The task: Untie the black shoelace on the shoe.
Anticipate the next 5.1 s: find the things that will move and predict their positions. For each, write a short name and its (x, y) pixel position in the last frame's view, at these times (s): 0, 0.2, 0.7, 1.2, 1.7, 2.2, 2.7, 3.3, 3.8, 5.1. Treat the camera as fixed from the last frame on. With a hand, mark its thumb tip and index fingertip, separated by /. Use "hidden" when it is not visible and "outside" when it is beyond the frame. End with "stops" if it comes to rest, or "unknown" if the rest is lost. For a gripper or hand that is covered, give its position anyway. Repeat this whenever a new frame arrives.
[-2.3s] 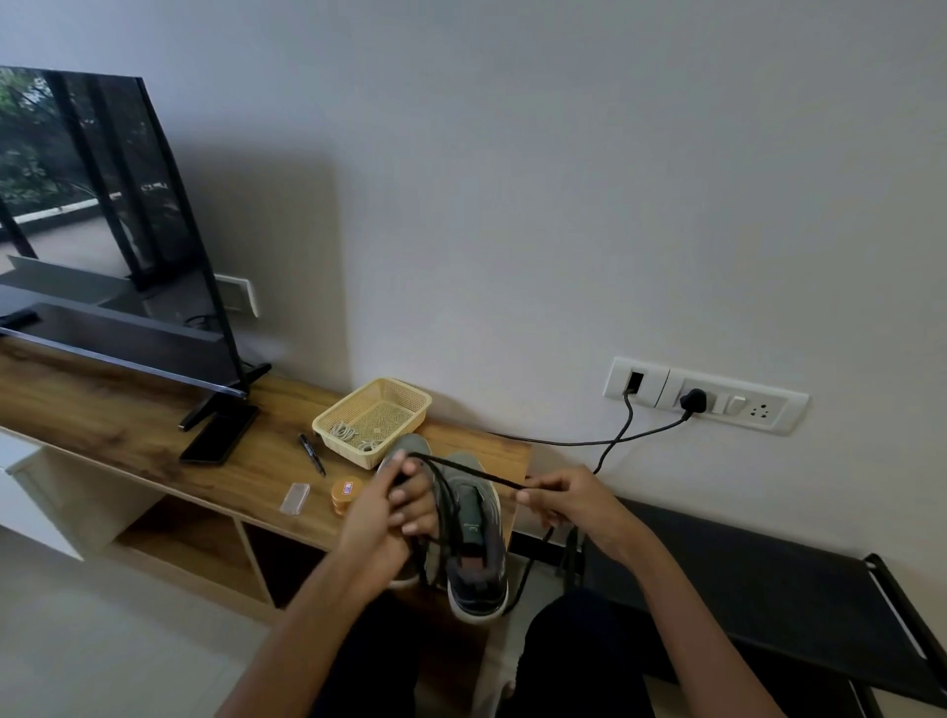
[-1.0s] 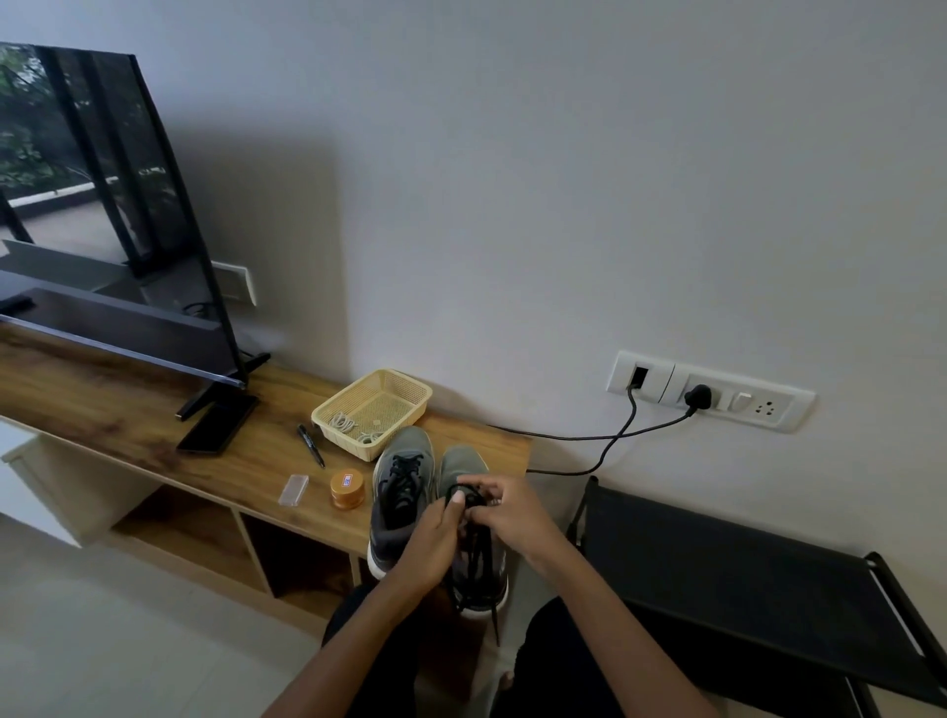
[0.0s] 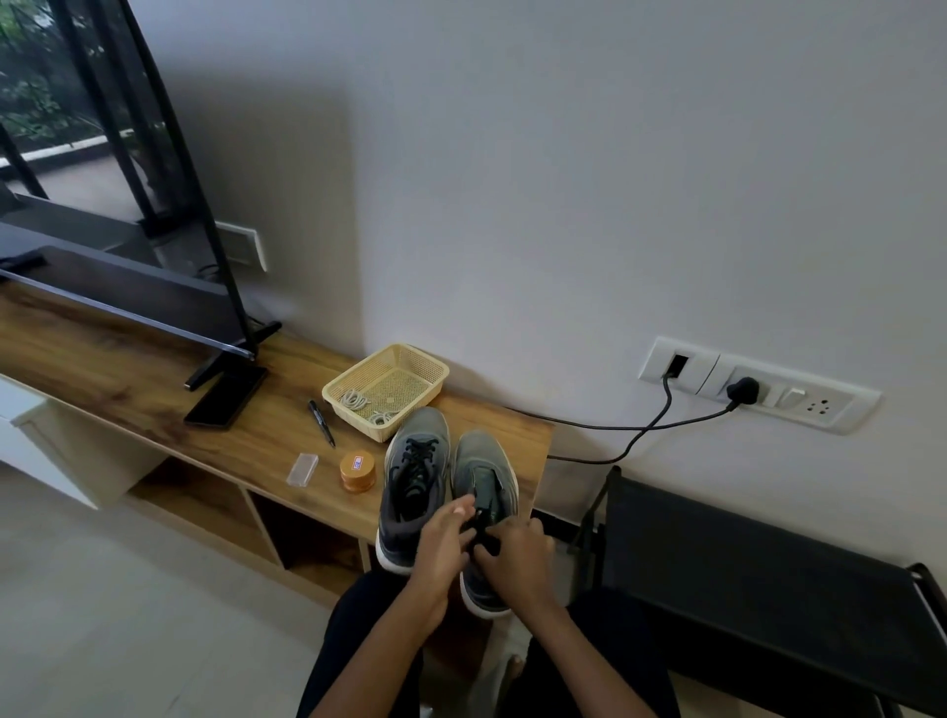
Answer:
grey sneaker without lacing: (484, 518) (486, 523) (487, 517) (488, 516) (493, 474) stops
grey sneaker with black lacing: (413, 489) (413, 489) (413, 489) (415, 492) (411, 487) (414, 511) (423, 518) stops
loose black shoelace: (482, 527) (488, 533) (485, 533) (489, 526) (503, 481) stops
black shoelace threaded through eyelets: (416, 468) (416, 468) (416, 468) (418, 470) (417, 466) (420, 491) (422, 495) (416, 494) (404, 495) (443, 486)
left hand: (459, 510)/(474, 495) (447, 551)/(460, 533) (476, 578)/(486, 552) (406, 561)/(429, 552) (388, 544)/(399, 508) (425, 572)/(423, 538) (408, 533)/(420, 505) (381, 500)/(382, 497) (261, 488)/(240, 480) (431, 498)/(431, 475)
right hand: (482, 536)/(481, 535) (509, 539)/(504, 508) (488, 554)/(493, 562) (483, 569)/(481, 546) (508, 538)/(507, 517) (444, 559)/(435, 529) (470, 556)/(454, 531) (459, 553)/(444, 532) (448, 538)/(440, 524) (512, 467)/(513, 452)

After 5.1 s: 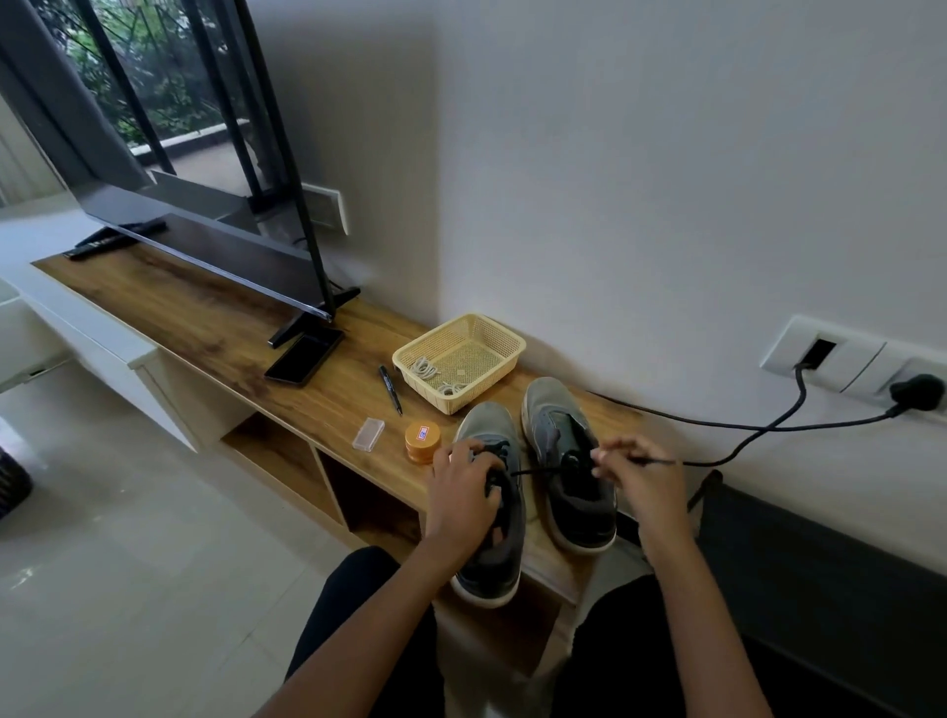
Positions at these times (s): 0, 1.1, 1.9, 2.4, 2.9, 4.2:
black shoelace threaded through eyelets: (512, 468) (487, 454) (489, 456) (478, 457) (486, 451) (487, 453)
left hand: (498, 479)/(500, 454) (463, 453)/(465, 446) (502, 476)/(501, 471) (433, 437)/(434, 439) (498, 475)/(497, 471) (495, 475)/(492, 473)
right hand: (596, 454)/(599, 437) (514, 475)/(519, 487) stops

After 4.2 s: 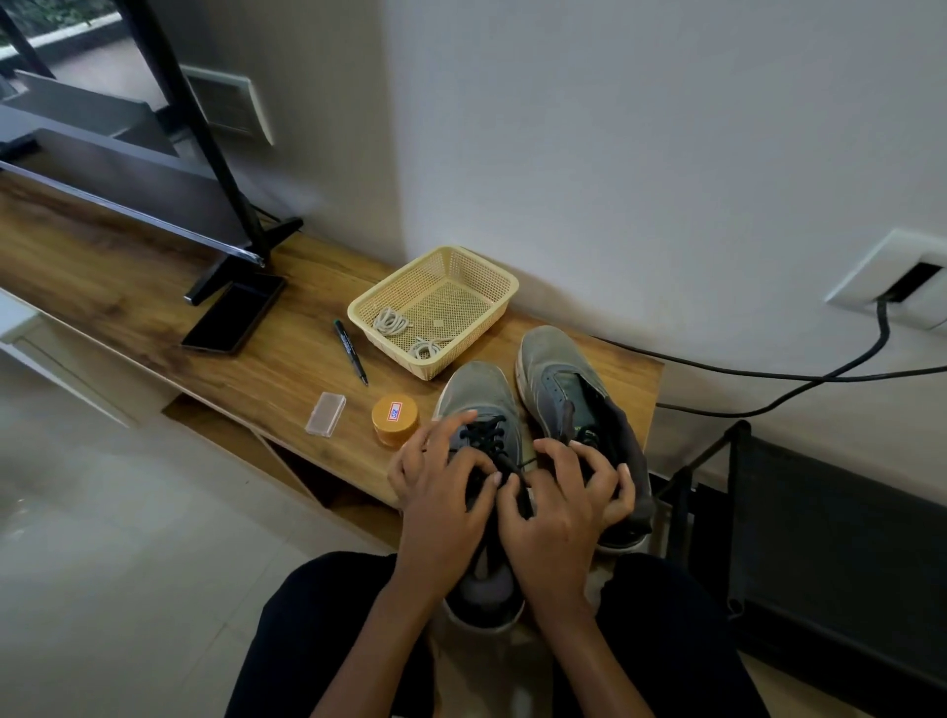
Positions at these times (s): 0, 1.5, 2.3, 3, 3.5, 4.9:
left hand: (495, 472)/(491, 469) (451, 472)/(441, 486) (453, 473)/(445, 485) (456, 471)/(448, 484) (455, 473)/(447, 481) (486, 459)/(482, 452)
right hand: (524, 471)/(526, 487) (528, 442)/(530, 441) (516, 442)/(522, 437) (472, 463)/(476, 468) (489, 472)/(479, 449) (511, 463)/(519, 472)

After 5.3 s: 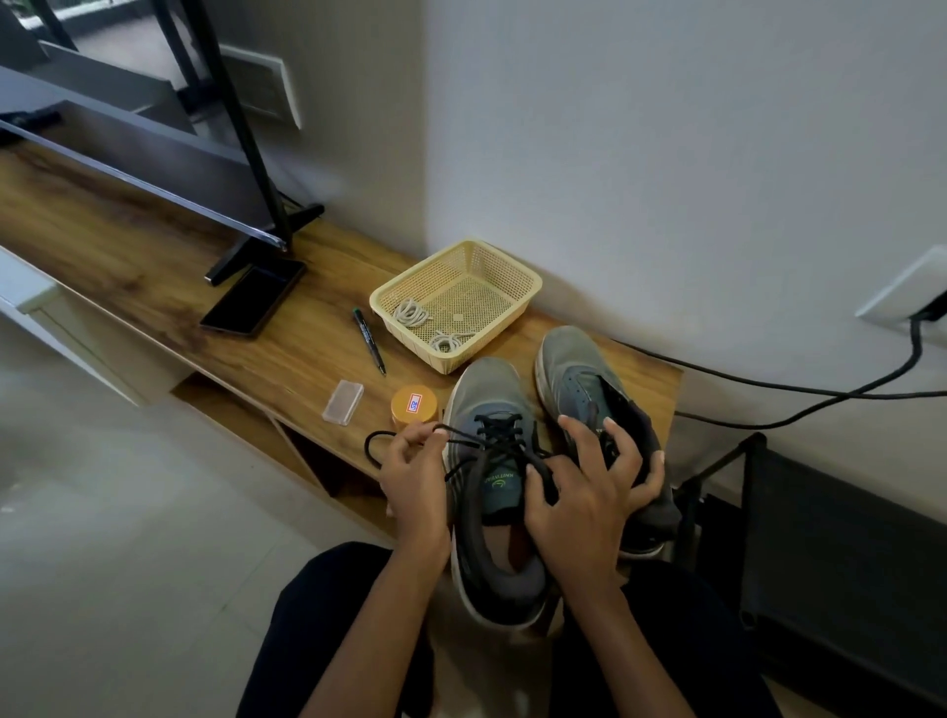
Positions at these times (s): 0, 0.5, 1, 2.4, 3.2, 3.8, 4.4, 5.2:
left hand: (440, 425)/(438, 418) (501, 443)/(498, 445) (484, 437)/(477, 410) (497, 479)/(476, 470) (483, 469)/(469, 472) (479, 467)/(467, 471) (480, 467)/(466, 475) (487, 470)/(470, 473)
right hand: (539, 467)/(545, 471) (537, 461)/(544, 468) (537, 461)/(544, 468) (505, 474)/(508, 449) (538, 438)/(538, 412) (581, 425)/(579, 427) (527, 438)/(527, 442) (535, 445)/(529, 450)

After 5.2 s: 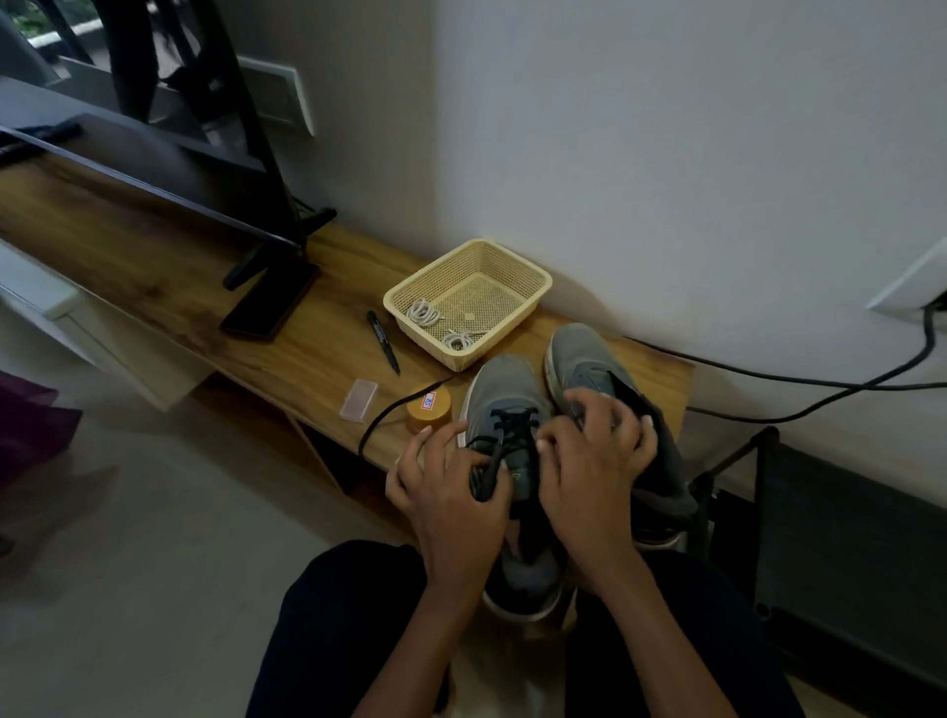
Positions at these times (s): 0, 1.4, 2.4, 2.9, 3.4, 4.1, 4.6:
left hand: (502, 463)/(484, 466) (501, 459)/(490, 444) (488, 419)/(486, 425) (524, 455)/(522, 443) (426, 422)/(428, 421) (516, 451)/(513, 452) (459, 414)/(435, 391)
right hand: (548, 438)/(542, 443) (624, 430)/(626, 423) (553, 468)/(558, 468) (545, 462)/(552, 466) (555, 467)/(560, 473) (547, 462)/(551, 467) (549, 464)/(552, 468)

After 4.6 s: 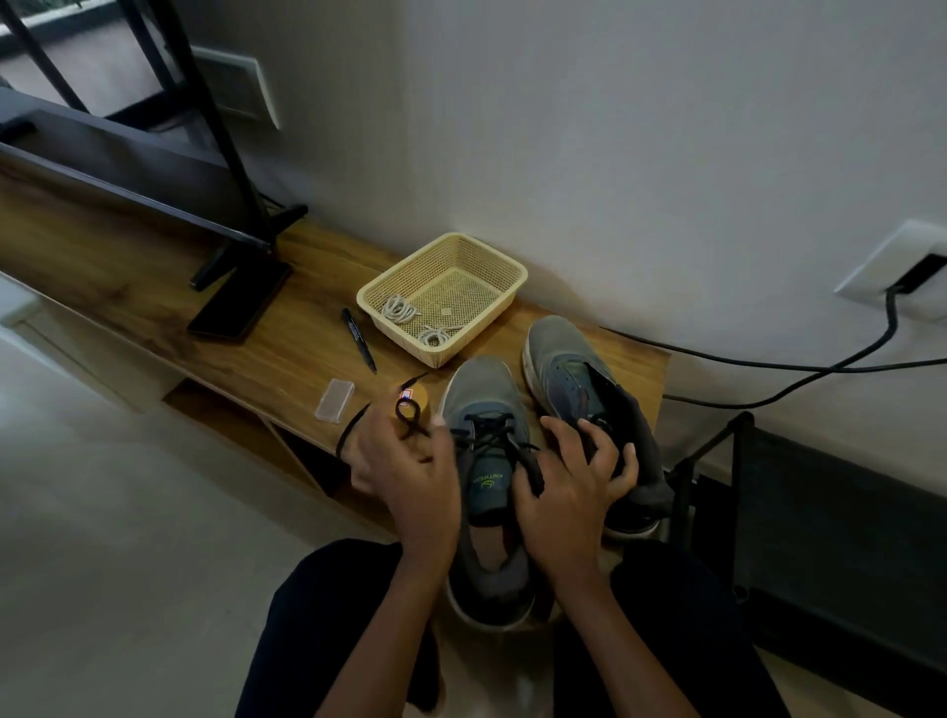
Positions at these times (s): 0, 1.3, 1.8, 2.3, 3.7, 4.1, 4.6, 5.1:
left hand: (435, 411)/(410, 388) (471, 445)/(458, 435) (473, 460)/(463, 451) (464, 461)/(459, 453) stops
right hand: (528, 458)/(531, 462) (507, 448)/(522, 419) (483, 446)/(487, 442) (515, 419)/(521, 410) (548, 420)/(542, 419) (482, 439)/(480, 448) (502, 431)/(501, 424) (539, 423)/(534, 423)

